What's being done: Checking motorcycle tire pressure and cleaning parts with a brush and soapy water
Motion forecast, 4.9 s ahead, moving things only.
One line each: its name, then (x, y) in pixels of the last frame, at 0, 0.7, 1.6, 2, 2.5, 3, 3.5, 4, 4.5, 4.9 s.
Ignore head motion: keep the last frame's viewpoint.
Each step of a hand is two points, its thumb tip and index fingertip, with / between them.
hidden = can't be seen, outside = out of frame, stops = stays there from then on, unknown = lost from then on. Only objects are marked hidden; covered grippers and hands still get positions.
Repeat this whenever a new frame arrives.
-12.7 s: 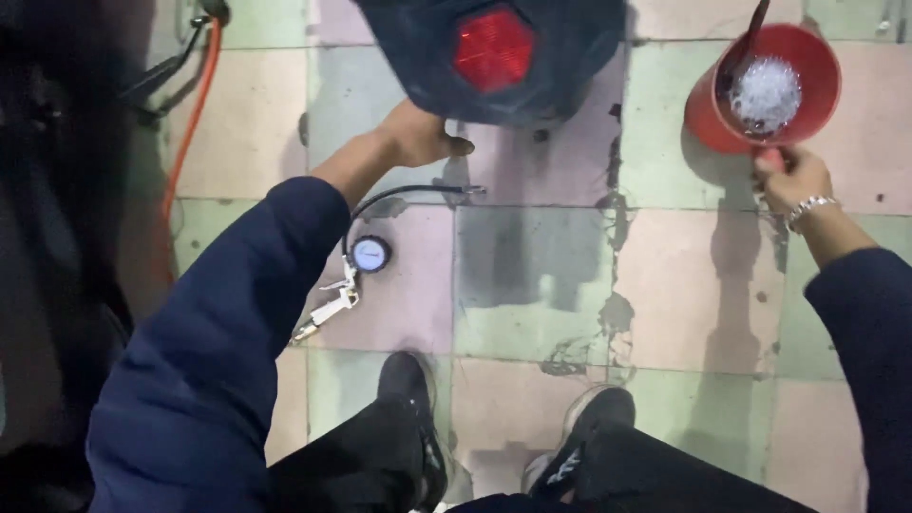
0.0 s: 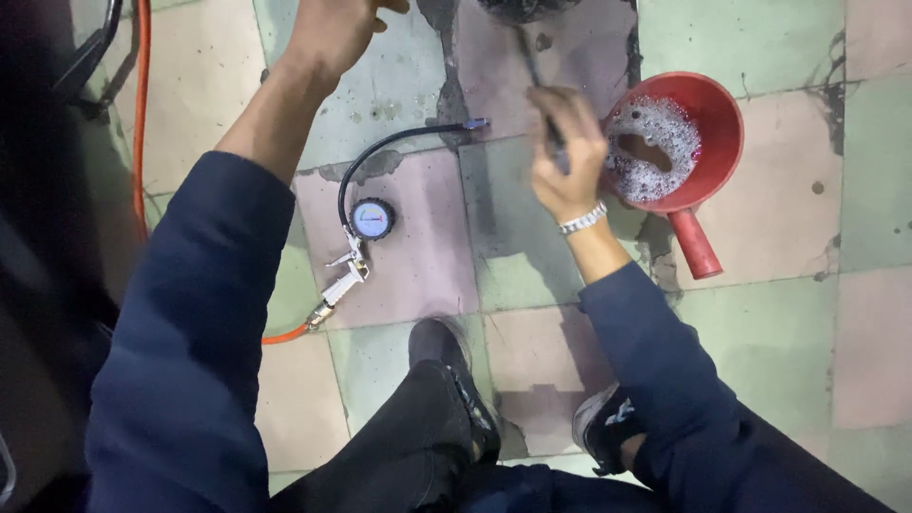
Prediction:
black-handled paintbrush: (542, 97) (588, 111) (645, 205) (688, 161) (683, 199) (683, 200) (685, 198) stops
left hand: outside (376, 66)/(372, 36) (503, 207)/(511, 195) (522, 222)/(531, 213) (531, 225)/(540, 220) (538, 229)/(546, 222) (538, 233)/(546, 227) (537, 233)/(544, 227) (516, 179)/(518, 159) (560, 104)/(517, 39)
right hand: (538, 107)/(529, 90) (593, 114)/(587, 96) (638, 220)/(618, 185) (691, 173)/(697, 151) (679, 214)/(677, 188) (681, 216)/(681, 190) stops

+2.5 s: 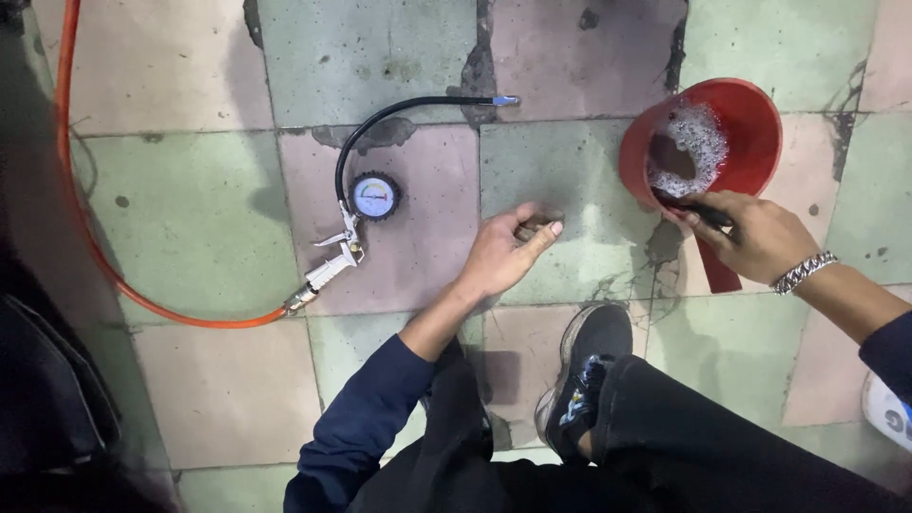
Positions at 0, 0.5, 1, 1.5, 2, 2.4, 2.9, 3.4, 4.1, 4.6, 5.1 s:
black-handled paintbrush: (695, 209) (695, 211) (697, 209) (695, 207) (699, 206) (701, 207) (700, 206) (701, 206) (704, 206) (706, 205) (690, 174)
left hand: (559, 225)/(561, 219) (563, 230)/(566, 222) (559, 233)/(563, 227) (558, 233)/(560, 226) (551, 175)/(548, 151) (611, 98)/(592, 16) (599, 87)/(572, 10) (585, 107)/(556, 27) (576, 125)/(569, 80) (546, 125)/(549, 87) (554, 16)/outside
right hand: (692, 224)/(689, 197) (694, 227)/(692, 200) (695, 226)/(691, 199) (693, 225)/(690, 198) (695, 225)/(692, 196) (698, 225)/(696, 195) (698, 224)/(693, 193) (699, 225)/(695, 193) (699, 221)/(696, 192) (707, 222)/(701, 194) (692, 192)/(693, 176)

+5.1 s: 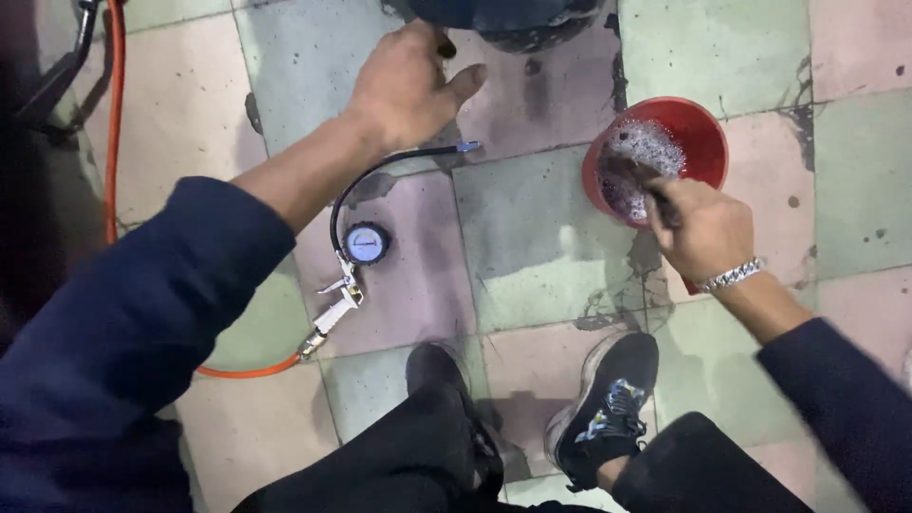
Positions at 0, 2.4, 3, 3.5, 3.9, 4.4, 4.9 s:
black-handled paintbrush: (648, 185) (466, 122) (527, 130) (627, 90) (681, 70) (592, 116) (498, 131)
motorcycle rear wheel with black tire: (534, 34) (523, 23) (519, 24) (528, 29) (506, 30) stops
left hand: (480, 74)/(452, 50) (434, 10)/outside (439, 30)/outside (472, 33)/outside (426, 26)/(416, 0) (430, 26)/(423, 4) (387, 16)/outside
right hand: (653, 201)/(652, 186) (475, 163)/(471, 139) (518, 161)/(512, 157) (655, 102)/(636, 77) (687, 52)/(668, 50) (599, 128)/(591, 109) (500, 161)/(489, 145)

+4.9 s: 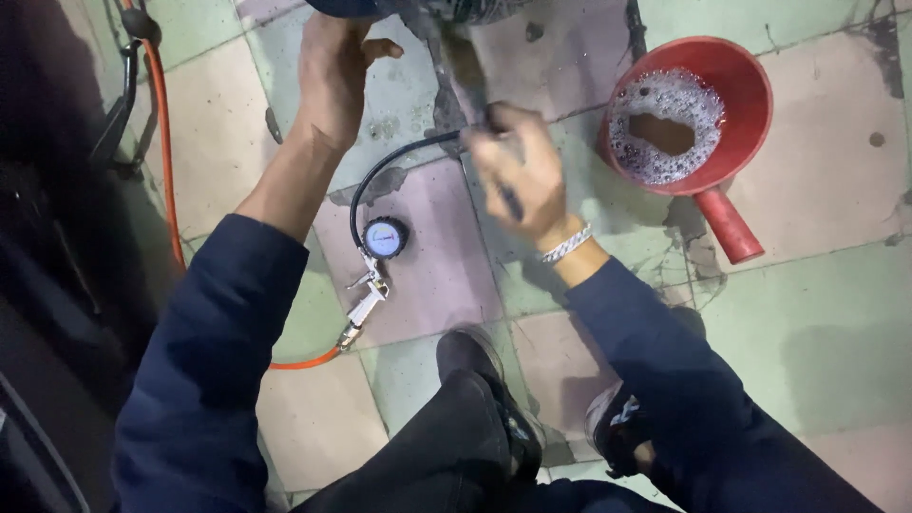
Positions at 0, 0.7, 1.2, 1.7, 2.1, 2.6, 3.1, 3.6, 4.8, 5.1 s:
black-handled paintbrush: (480, 117) (521, 122) (666, 22) (689, 6) (556, 104) (551, 138) (691, 126) (685, 130) (528, 104) (531, 107)
motorcycle rear wheel with black tire: (470, 10) (475, 12) (486, 13) (479, 6) (463, 17) (485, 15) (489, 12) (479, 10) (471, 15) (480, 10)
left hand: (340, 23)/outside (333, 28)/outside (356, 20)/(408, 5) (369, 17)/(422, 12) (369, 24)/(423, 8) (470, 45)/(438, 24) (447, 19)/outside (439, 22)/outside (405, 59)/(405, 24) (411, 50)/(412, 12)
right hand: (486, 149)/(474, 133) (518, 151)/(509, 128) (682, 5)/(657, 1) outside (577, 108)/(565, 93) (553, 151)/(549, 136) (710, 115)/(710, 111) (706, 122)/(703, 119) (529, 129)/(520, 108) (527, 115)/(519, 97)

